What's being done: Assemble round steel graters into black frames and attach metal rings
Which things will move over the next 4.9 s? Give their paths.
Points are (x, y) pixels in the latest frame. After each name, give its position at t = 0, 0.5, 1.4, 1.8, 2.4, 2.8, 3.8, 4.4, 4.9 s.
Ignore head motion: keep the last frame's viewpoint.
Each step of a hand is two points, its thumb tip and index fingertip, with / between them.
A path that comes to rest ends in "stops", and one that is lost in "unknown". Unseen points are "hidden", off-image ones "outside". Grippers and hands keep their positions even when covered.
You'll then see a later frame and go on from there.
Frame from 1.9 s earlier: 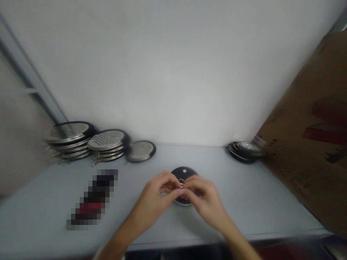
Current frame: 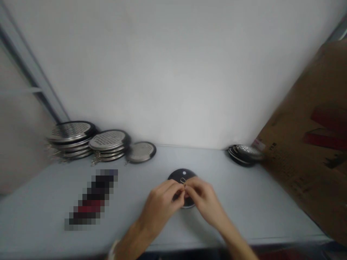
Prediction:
small metal hook with ring: (183, 183) (183, 185) (186, 184) (186, 186) (185, 185) (186, 184) hidden (186, 203) (185, 202)
left hand: (179, 190)/(184, 194) (177, 190)/(181, 194) (181, 184)/(184, 185) (186, 189)/(183, 190) (185, 187)/(185, 184) (185, 184)/(186, 182) (181, 196)/(190, 201) (179, 200)/(187, 204) (180, 199)/(185, 206)
right hand: (186, 186)/(184, 194) (188, 190)/(181, 187) (191, 183)/(187, 186) (189, 186)/(183, 186) (188, 184)/(182, 186) (188, 183)/(185, 186) (178, 203)/(177, 195) (191, 203)/(187, 206) (192, 204)/(187, 206)

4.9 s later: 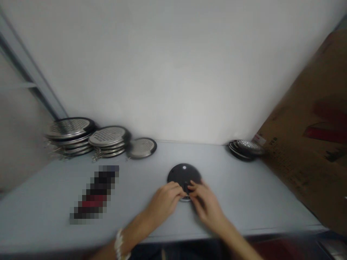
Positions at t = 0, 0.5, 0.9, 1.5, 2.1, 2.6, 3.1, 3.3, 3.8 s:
round steel grater in black frame: (184, 182) (184, 182) (184, 182) (185, 182) (187, 180) (164, 156) (143, 144) stops
left hand: (181, 193)/(186, 199) (182, 195)/(185, 201) (181, 196)/(185, 202) (184, 197)/(190, 200) (185, 198)/(192, 187) (158, 161)/(154, 154) unknown
right hand: (193, 198)/(188, 199) (195, 196)/(191, 199) (194, 197)/(188, 198) (197, 198)/(194, 199) (195, 195)/(190, 196) (180, 190)/(173, 180) (199, 196)/(193, 195) (197, 197)/(192, 198) (240, 164)/(240, 156)

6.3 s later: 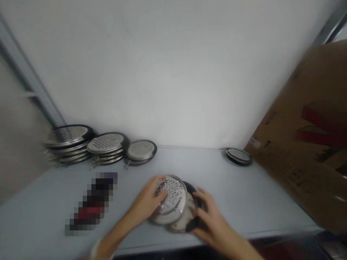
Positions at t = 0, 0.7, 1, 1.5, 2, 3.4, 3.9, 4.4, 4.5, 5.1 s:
round black frame: (190, 204) (201, 198) (214, 190) (218, 188) stops
round steel tray: (182, 214) (193, 202) (185, 203) (180, 206) (180, 210) (180, 211) (180, 211) (183, 220) (180, 219) hidden
thin perforated steel disc: (170, 195) (149, 187) (149, 187) (150, 186) (162, 188) (179, 209) (179, 209) hidden hidden hidden
perforated steel grater lid: (168, 202) (151, 187) (151, 187) (151, 187) (151, 187) (159, 170) (184, 176) (189, 203) (185, 207) (178, 209)
left hand: (165, 189)/(165, 178) (179, 230)/(186, 209) (169, 221)/(173, 207) (151, 196)/(152, 177) (164, 203)/(164, 181) (149, 200)/(149, 214) (158, 179)/(165, 183) (169, 192)/(168, 187) (165, 194)/(164, 188) (164, 220)/(166, 201)
right hand: (193, 228)/(193, 220) (209, 226)/(207, 209) (222, 211)/(221, 191) (186, 237)/(188, 204) (210, 196)/(203, 196) (195, 213)/(191, 212) (196, 214)/(192, 199) (190, 233)/(202, 188) (189, 238)/(196, 192) (185, 246)/(186, 201)

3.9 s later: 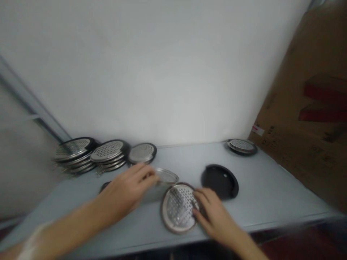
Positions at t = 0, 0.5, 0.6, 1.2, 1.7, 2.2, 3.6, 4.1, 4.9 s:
round black frame: (220, 182) (220, 182) (220, 182) (220, 182) (220, 182) (207, 187) (188, 183) (184, 190) (180, 190)
round steel tray: (180, 208) (184, 216) (182, 216) hidden hidden hidden hidden hidden hidden
perforated steel grater lid: (164, 176) (182, 201) (179, 205) (174, 207) (174, 208) (177, 203) hidden hidden hidden
small metal hook with ring: hidden (159, 181) (159, 181) (159, 181) (159, 181) (159, 181) (159, 181) (157, 181) (169, 180)
left hand: (151, 180)/(160, 183) (167, 191)/(168, 186) (164, 194)/(165, 187) (167, 218)/(168, 200) (173, 228)/(167, 200) (174, 226)/(169, 202) (164, 185)/(166, 191) (154, 184)/(153, 187) (168, 182)/(170, 181)
right hand: (197, 210)/(192, 195) (192, 228)/(201, 184) (193, 233)/(196, 188) (189, 241)/(187, 198) (231, 174)/(233, 168) (215, 186)/(214, 177) (184, 167)/(186, 168) (183, 171)/(183, 171) (183, 186)/(184, 193)

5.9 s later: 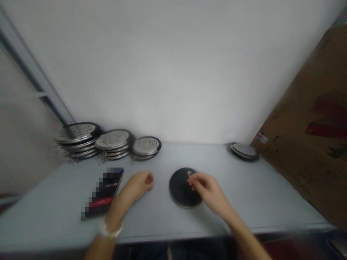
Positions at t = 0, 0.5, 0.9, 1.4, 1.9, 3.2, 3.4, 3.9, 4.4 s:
small metal hook with ring: (190, 174) (185, 176) (188, 177) (189, 181) (190, 179) (192, 181) (192, 181) (195, 175) (189, 183)
left hand: (152, 184)/(153, 183) (180, 181)/(178, 184) (185, 186)/(187, 189) (190, 198)/(193, 201) (190, 189)/(192, 191) (187, 196)/(192, 200) (185, 195)/(190, 199) (183, 189)/(188, 193) (181, 193)/(186, 195)
right hand: (193, 180)/(188, 184) (183, 187)/(181, 186) (188, 186)/(184, 187) (191, 188)/(188, 194) (190, 187)/(187, 191) (195, 190)/(192, 195) (194, 189)/(192, 195) (198, 184)/(194, 188) (194, 188)/(189, 193)

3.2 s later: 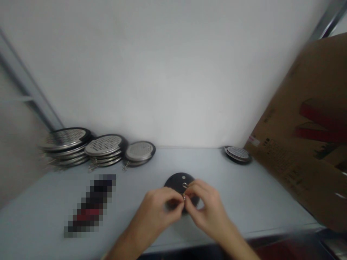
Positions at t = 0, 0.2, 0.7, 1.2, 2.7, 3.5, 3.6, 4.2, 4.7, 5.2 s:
small metal hook with ring: (185, 188) (185, 188) (188, 181) (182, 189) (182, 189) (182, 190) (181, 190) (179, 190) (178, 208) (179, 209)
left hand: (179, 203)/(185, 207) (178, 202)/(183, 206) (176, 196)/(181, 200) (174, 200)/(180, 202) (184, 192)/(179, 189) (184, 193)/(180, 189) (184, 193)/(180, 187) (179, 188)/(179, 190) (172, 204)/(178, 210) (172, 206)/(177, 213)
right hand: (188, 197)/(185, 202) (187, 196)/(185, 202) (192, 190)/(187, 195) (188, 194)/(183, 200) (185, 190)/(181, 198) (184, 189)/(180, 198) (182, 190)/(178, 196) (180, 193)/(176, 190) (184, 209)/(180, 212) (188, 212)/(183, 215)

